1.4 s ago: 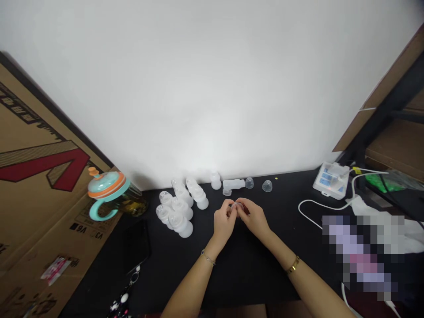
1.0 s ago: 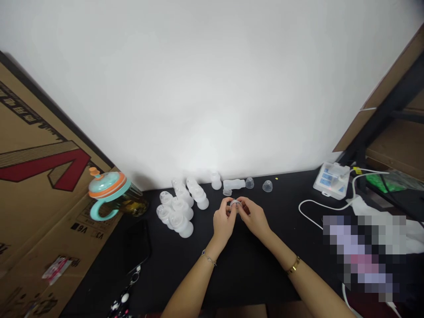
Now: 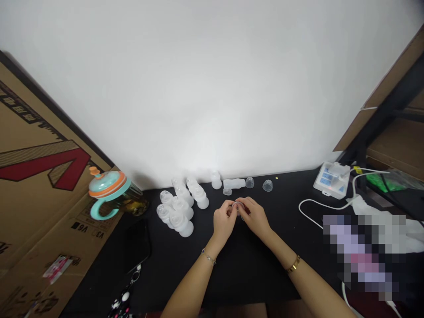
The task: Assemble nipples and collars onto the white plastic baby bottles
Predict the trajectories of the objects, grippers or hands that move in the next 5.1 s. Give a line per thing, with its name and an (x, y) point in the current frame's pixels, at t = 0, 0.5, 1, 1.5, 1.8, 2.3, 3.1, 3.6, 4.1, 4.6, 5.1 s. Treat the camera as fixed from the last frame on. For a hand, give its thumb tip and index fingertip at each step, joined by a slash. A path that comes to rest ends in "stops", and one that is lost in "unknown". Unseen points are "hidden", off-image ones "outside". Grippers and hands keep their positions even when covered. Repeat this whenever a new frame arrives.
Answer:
left hand: (236, 204)/(237, 208) (234, 202)/(234, 203) (236, 204)/(237, 205) (235, 203)/(236, 204) (235, 203)/(237, 204) (236, 205)/(236, 202) (236, 205)/(238, 201) (236, 205)/(238, 204) (233, 206)/(233, 200) (232, 208)/(230, 204) (231, 207)/(230, 206)

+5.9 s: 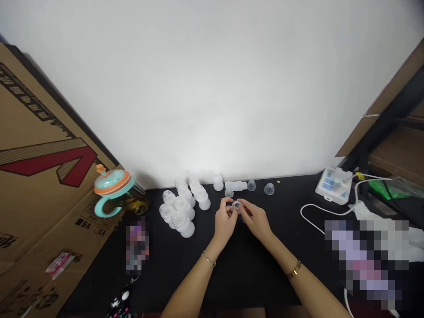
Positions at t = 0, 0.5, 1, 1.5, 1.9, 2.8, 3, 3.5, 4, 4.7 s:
clear nipple with collar: (236, 205) (239, 206) (262, 193) (256, 198) (258, 198) (259, 203) (259, 203) (256, 205) (253, 207) (253, 207)
left hand: (237, 207)/(234, 203) (237, 205)/(238, 204) (243, 210)/(241, 207) (240, 209)/(241, 209) (241, 209)/(241, 211) (238, 208)/(239, 211) (235, 207)/(236, 206) stops
right hand: (240, 206)/(236, 201) (242, 206)/(238, 203) (266, 187)/(262, 188) (255, 198)/(257, 189) (256, 200)/(257, 193) (259, 207)/(256, 194) (254, 203)/(256, 190) (245, 198)/(242, 192) (251, 192)/(248, 188) (247, 190)/(244, 187)

